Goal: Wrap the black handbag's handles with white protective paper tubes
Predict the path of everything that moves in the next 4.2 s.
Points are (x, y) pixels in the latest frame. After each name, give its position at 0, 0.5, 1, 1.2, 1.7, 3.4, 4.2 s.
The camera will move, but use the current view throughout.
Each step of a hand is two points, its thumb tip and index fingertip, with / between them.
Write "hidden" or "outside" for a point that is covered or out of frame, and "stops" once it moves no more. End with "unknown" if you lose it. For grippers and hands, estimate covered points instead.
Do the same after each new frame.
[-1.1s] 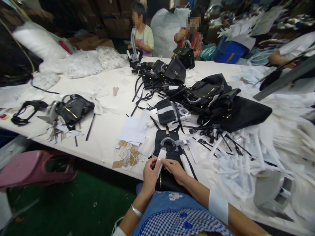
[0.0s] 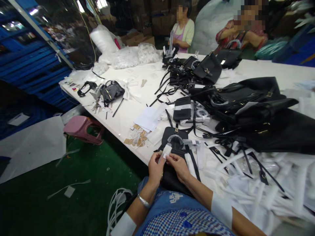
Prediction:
white protective paper wrap: (166, 153) (167, 154) (167, 154) (167, 153) (167, 161) (161, 159) (164, 162)
left hand: (164, 156)/(163, 153) (164, 157)/(165, 157) (164, 159)/(165, 157) (165, 164)/(167, 155) (167, 160)/(167, 156) (160, 157)/(160, 156) (166, 161)/(163, 156)
right hand: (167, 156)/(165, 155) (166, 156)/(164, 157) (166, 158)/(166, 159) (166, 158)/(166, 159) (171, 159)/(166, 157) outside (174, 163)/(172, 168)

